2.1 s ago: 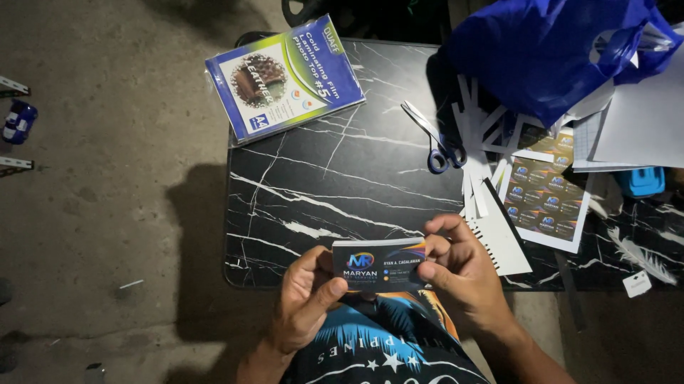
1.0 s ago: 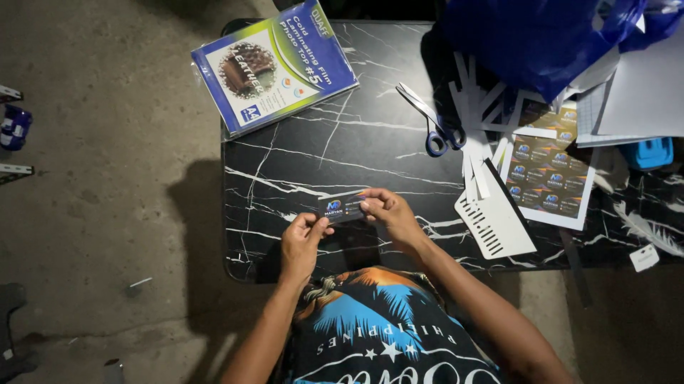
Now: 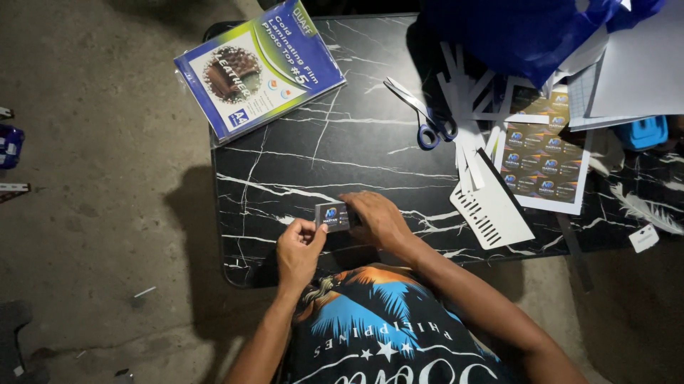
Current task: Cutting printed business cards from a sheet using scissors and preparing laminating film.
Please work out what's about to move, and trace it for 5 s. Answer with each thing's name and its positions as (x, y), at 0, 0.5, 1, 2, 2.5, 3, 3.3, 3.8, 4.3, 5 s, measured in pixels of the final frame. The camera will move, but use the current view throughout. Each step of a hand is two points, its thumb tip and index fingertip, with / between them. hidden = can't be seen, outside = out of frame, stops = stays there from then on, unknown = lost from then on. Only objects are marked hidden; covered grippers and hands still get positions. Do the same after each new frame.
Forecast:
stack of dark business cards: (336, 217) (337, 221) (334, 245) (325, 264) (330, 270) (341, 247) (342, 246) (295, 221) (257, 237) (253, 237)
left hand: (324, 226)/(319, 233) (330, 233)/(321, 239) (315, 246)/(337, 231) (295, 268)/(333, 237) (294, 272)/(341, 253) (324, 245)/(321, 242) (319, 244)/(316, 242) (275, 221)/(276, 215) (241, 233)/(237, 228) (235, 232)/(227, 228)
right hand: (353, 228)/(342, 195) (346, 235)/(337, 203) (345, 269)/(324, 222) (361, 273)/(365, 258) (368, 281)/(373, 266) (374, 266)/(376, 245) (377, 268)/(394, 231) (381, 248)/(391, 227) (373, 251)/(379, 234) (375, 253)/(378, 235)

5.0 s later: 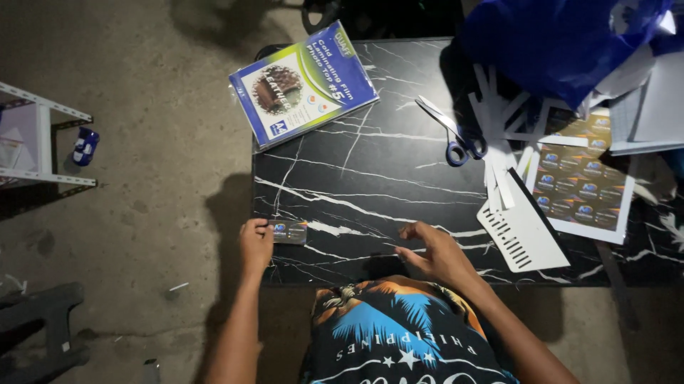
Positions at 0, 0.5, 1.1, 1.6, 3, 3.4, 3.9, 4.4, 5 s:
stack of dark business cards: (286, 231) (303, 224) stops
printed business card sheet: (581, 175) (581, 175) (581, 175) (579, 162) (605, 200) (606, 196) outside outside (433, 189)
printed business card sheet: hidden hidden hidden hidden hidden hidden (543, 191) (615, 190) (615, 190)
left hand: (270, 226)/(263, 222) (299, 221)/(297, 211) (369, 237)/(365, 227) (446, 236)/(444, 229) (525, 207)/(532, 210) (525, 207)/(526, 213) (506, 204)/(508, 206) (533, 208)/(542, 216) (374, 204)/(377, 196)
right hand: (401, 254)/(406, 236) (414, 251)/(421, 238) (603, 203)/(636, 197) (592, 211)/(601, 215) (627, 247)/(622, 241) (636, 240)/(630, 238) outside outside (485, 225)/(479, 217)

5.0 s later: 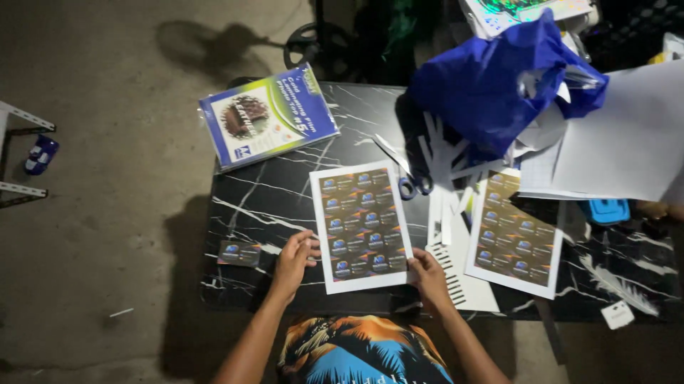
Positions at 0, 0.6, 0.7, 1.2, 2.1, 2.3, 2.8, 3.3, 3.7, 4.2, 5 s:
blue pack of laminating film: (268, 117) (268, 117) (268, 117) (248, 125) (293, 220) (303, 225) (313, 226) (317, 232) (317, 236) (316, 243) (332, 244)
printed business card sheet: (361, 226) (432, 207) (440, 214) (429, 204) (411, 192) stops
left hand: (307, 241)/(312, 234) (275, 223)/(279, 217) (257, 196)/(263, 195) (247, 159)/(239, 162) (299, 255)/(304, 242) (306, 257)/(311, 245) (307, 257)/(316, 247) (304, 266)/(307, 244) (307, 266)/(311, 245) (309, 260)/(314, 248) (317, 259)/(322, 243)
right hand: (410, 258)/(406, 251) (470, 255)/(471, 247) (477, 257)/(479, 250) (454, 246)/(468, 234) (351, 222)/(342, 207) (350, 231)/(339, 209) (346, 227)/(341, 213) (345, 232)/(345, 224) (346, 232)/(340, 214) (339, 238)/(350, 226) (360, 211)/(359, 199)

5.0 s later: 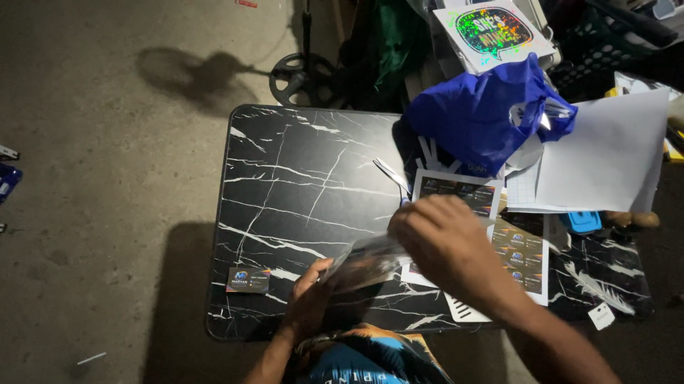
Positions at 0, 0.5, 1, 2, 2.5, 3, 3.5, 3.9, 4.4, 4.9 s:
blue pack of laminating film: (361, 272) (375, 260) (283, 170) (263, 142) stops
white grid-backed laminating film sheet: (369, 247) (409, 198) (536, 105) (381, 222) (339, 230) (358, 234) (359, 234) (361, 232) (362, 252) (365, 251)
left hand: (335, 283)/(338, 264) (328, 262)/(338, 255) (254, 196)/(255, 185) (273, 214)/(294, 208) (301, 253)/(304, 250) (329, 266)/(333, 262) (330, 269)/(333, 264) (331, 267)/(335, 263) (252, 298)/(254, 257) (239, 295)/(253, 261)
right hand: (396, 241)/(395, 228) (458, 185)/(457, 176) (656, 154)/(643, 148) (453, 250)/(448, 245) (379, 254)/(383, 240) (342, 274)/(341, 263) (341, 274)/(340, 263) (342, 275)/(343, 262) (376, 248)/(380, 244) (380, 249)/(384, 245)

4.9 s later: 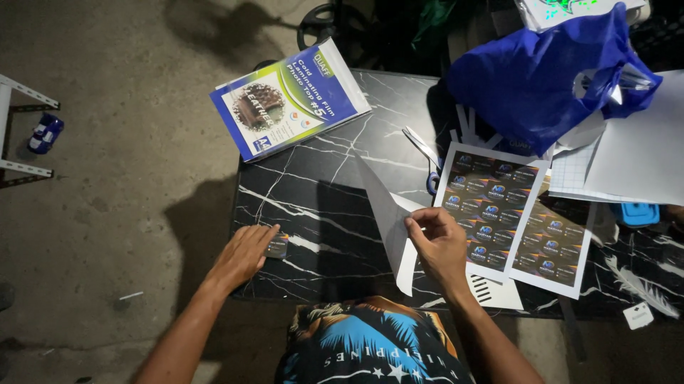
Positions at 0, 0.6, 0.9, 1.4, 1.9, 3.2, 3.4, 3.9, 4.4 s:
stack of dark business cards: (271, 245) (260, 206) (254, 190) stops
left hand: (262, 256)/(276, 224) (261, 223)/(248, 186) (262, 202)/(236, 173) (290, 204)/(268, 182) (357, 236)/(357, 230) (352, 238)/(353, 235) stops
right hand: (408, 222)/(412, 219) (410, 221)/(413, 217) (409, 221)/(412, 216) (405, 221)/(409, 216) (361, 243)/(363, 235) (362, 243)/(359, 240) (363, 242)/(360, 240) (364, 243)/(360, 242) (364, 243)/(365, 232)

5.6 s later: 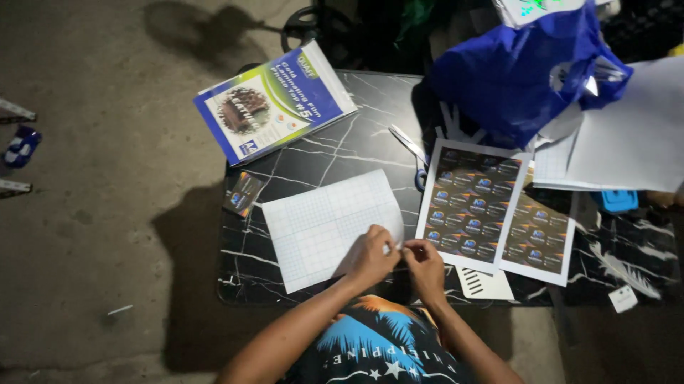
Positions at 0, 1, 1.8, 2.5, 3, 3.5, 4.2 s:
white grid-backed laminating film sheet: (332, 229) (323, 236) stops
left hand: (395, 247)/(389, 245) (379, 254)/(372, 255) (375, 242)/(371, 244) (369, 216)/(364, 221) (366, 220)/(366, 208) (370, 215)/(365, 218) (367, 226)/(363, 204)
right hand: (404, 249)/(406, 246) (387, 247)/(395, 242) (384, 232)/(386, 221) (380, 228)/(378, 209) stops

